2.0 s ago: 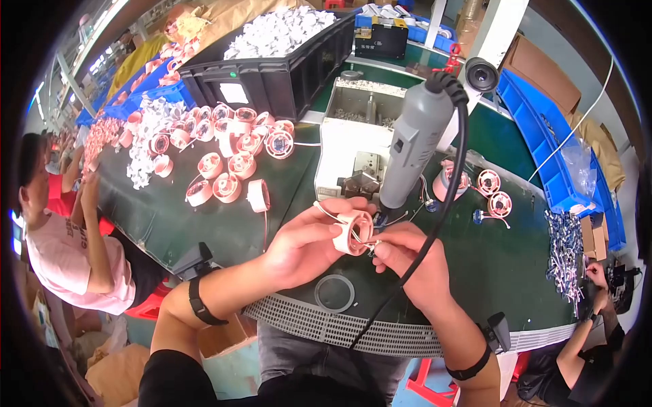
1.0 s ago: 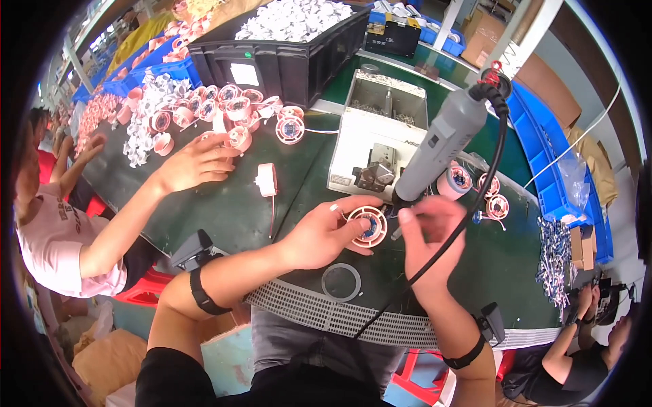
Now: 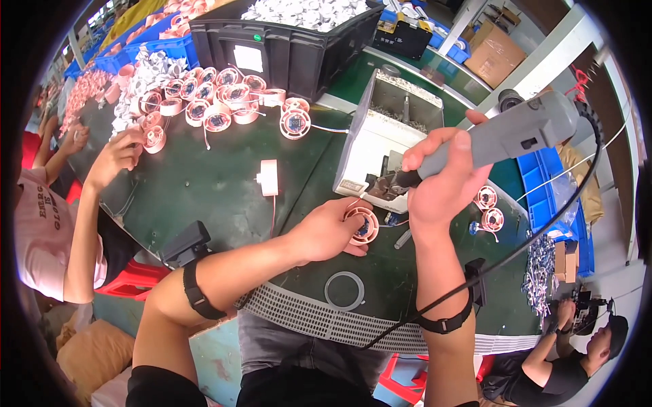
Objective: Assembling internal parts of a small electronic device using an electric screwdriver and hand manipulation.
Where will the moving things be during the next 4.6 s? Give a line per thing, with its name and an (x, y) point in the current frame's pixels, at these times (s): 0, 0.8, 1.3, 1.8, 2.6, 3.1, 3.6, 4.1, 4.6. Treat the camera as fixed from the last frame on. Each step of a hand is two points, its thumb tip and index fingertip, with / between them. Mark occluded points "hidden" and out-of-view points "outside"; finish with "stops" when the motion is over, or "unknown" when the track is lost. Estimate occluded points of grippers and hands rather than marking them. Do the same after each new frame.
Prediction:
gray electric screwdriver: (494, 140) (464, 194) (462, 187) (438, 188) (467, 174) stops
pink round housing with circuit board: (360, 225) (363, 226) (365, 225) (272, 160) (250, 109) stops
pink round housing with circuit board: (492, 219) (492, 219) (492, 219) (492, 219) (492, 219) (492, 219) (487, 210) (396, 278) (371, 247)
left hand: (365, 216)/(371, 215) (366, 215)/(376, 220) (367, 215)/(376, 215) (282, 165)/(281, 152) (277, 145)/(262, 111) (333, 177)/(336, 172) (358, 238)/(367, 229) (393, 274)/(402, 267) (374, 254)/(392, 235)
right hand: (466, 131)/(466, 111) (439, 195)/(436, 159) (417, 194)/(417, 164) (420, 205)/(429, 183) (403, 206)/(418, 184) (445, 195)/(460, 174) (476, 200)/(505, 187) (417, 283)/(416, 265) (394, 250)/(395, 237)

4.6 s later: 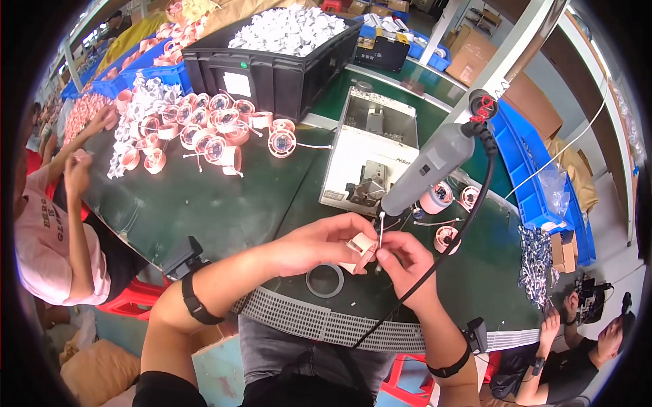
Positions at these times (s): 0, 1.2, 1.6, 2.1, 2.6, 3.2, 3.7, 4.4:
gray electric screwdriver: (428, 168) (428, 168) (428, 168) (428, 168) (428, 168) (466, 146) (453, 143) (417, 179)
pink round housing with circuit board: (359, 252) (351, 261) (354, 245) (367, 250) (370, 249) (346, 230) stops
left hand: (358, 256)/(375, 238) (363, 228)/(371, 247) (357, 221)/(375, 228) (361, 240)/(383, 219) (374, 255)/(381, 223) (348, 221)/(352, 218) stops
right hand: (380, 253)/(380, 241) (365, 275)/(378, 279) (379, 258)/(392, 240) (376, 257)/(378, 243) (384, 243)/(399, 230) (440, 137)/(449, 118) (425, 143)/(432, 126) (388, 184)/(393, 158)

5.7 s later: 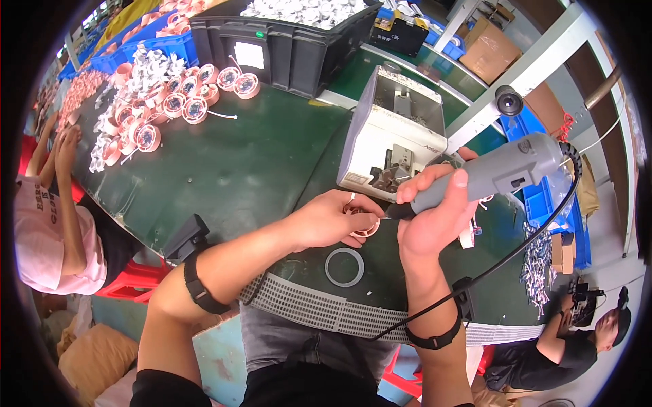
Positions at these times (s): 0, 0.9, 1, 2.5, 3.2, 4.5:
gray electric screwdriver: (484, 176) (491, 185) (491, 185) (454, 188) (464, 160) (464, 160)
pink round housing with circuit board: (467, 236) (467, 236) (467, 236) (467, 236) (457, 248) (384, 234)
left hand: (373, 214)/(380, 218) (375, 213)/(382, 222) (375, 213)/(382, 223) (361, 208)/(373, 207) (343, 188)/(343, 179) (376, 207)/(389, 208)
right hand: (460, 169)/(458, 146) (478, 176)/(466, 151) (477, 177)/(466, 151) (403, 201)/(411, 164) (438, 260)/(458, 230) (395, 248)/(401, 253)

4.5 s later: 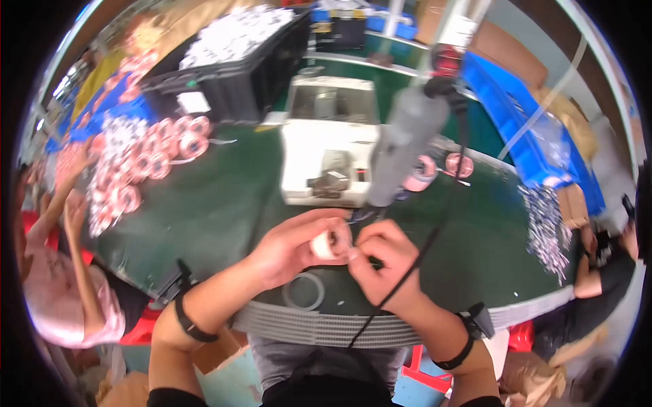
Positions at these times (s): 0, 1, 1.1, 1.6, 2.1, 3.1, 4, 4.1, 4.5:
gray electric screwdriver: (402, 148) (402, 148) (402, 148) (402, 148) (424, 109) (384, 165) (352, 159) (330, 162) (381, 160)
pink round housing with circuit board: (331, 243) (335, 242) (330, 243) (323, 242) (312, 229) (311, 228) (308, 232) (300, 232) (180, 152)
left hand: (318, 217)/(339, 214) (322, 227)/(349, 212) (318, 229)/(343, 213) (332, 242)/(339, 217) (316, 222)/(326, 215) (314, 219)/(326, 217) (312, 215)/(323, 213) (310, 215)/(321, 215) (220, 168)/(207, 156)
right hand: (351, 254)/(358, 257) (345, 248)/(345, 232) (339, 249)/(342, 233) (355, 230)/(378, 205) (359, 113)/(387, 81) (335, 179)/(351, 135) (300, 194)/(317, 164) (295, 205)/(312, 171) (460, 163)/(469, 161)

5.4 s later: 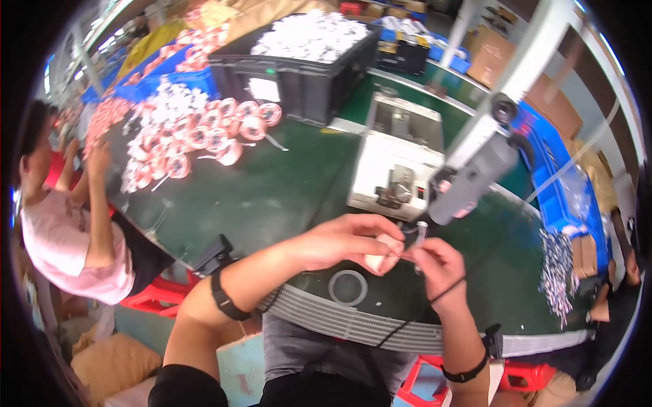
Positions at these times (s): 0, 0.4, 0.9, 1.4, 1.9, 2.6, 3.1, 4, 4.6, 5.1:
gray electric screwdriver: (474, 179) (474, 179) (474, 179) (474, 179) (474, 179) (476, 144) (470, 182) (439, 191) (466, 182) (466, 182)
pink round housing with circuit board: (383, 254) (381, 245) (384, 239) (392, 243) (399, 249) (371, 236) (373, 234) (366, 236) hidden hidden
pink and gray device body: (464, 209) (464, 209) (464, 209) (464, 209) (464, 209) (464, 209) (464, 209) (464, 209) (498, 231) (343, 401)
left hand: (387, 244)/(400, 239) (379, 218)/(396, 226) (378, 218)/(393, 218) (379, 238)/(402, 219) (399, 258)/(410, 229) (374, 228)/(380, 225) (376, 227)/(383, 227) (372, 226)/(383, 224) (301, 248)/(296, 222) (317, 404)/(362, 342)
right hand: (411, 252)/(408, 249) (395, 268)/(402, 268) (411, 253)/(421, 240) (410, 250)/(406, 237) (401, 250)/(416, 234) (449, 138)/(467, 119) (442, 178)/(454, 152) (383, 210)/(402, 180) (483, 240)/(508, 212) (364, 406)/(358, 389)

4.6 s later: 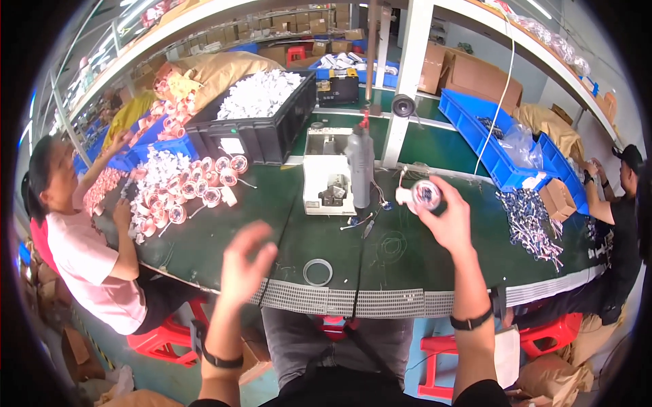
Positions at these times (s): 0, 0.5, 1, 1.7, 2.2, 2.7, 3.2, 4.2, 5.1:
pink and gray device body: (423, 196) (319, 353) (279, 277) (335, 306) (344, 327) (349, 355) (354, 364) (358, 365) (361, 363)
small hand screwdriver: (368, 228) (368, 228) (368, 228) (394, 335) (366, 343) (363, 368) (366, 375) (368, 379) (372, 375)
left hand: (272, 249)/(264, 231) (301, 361)/(333, 310) (286, 287)/(277, 258) (322, 297)/(344, 282) (349, 328)/(349, 306) (343, 344)/(355, 341) (364, 378)/(361, 350) (367, 379)/(364, 358) (371, 372)/(363, 355)
right hand: (417, 210)/(431, 181) (339, 355)/(320, 327) (378, 208)/(390, 208) (404, 330)/(394, 330) (372, 347)/(370, 344) (369, 371)/(372, 370) (372, 376)/(375, 376) (371, 383)/(373, 384) (372, 375)/(376, 379)

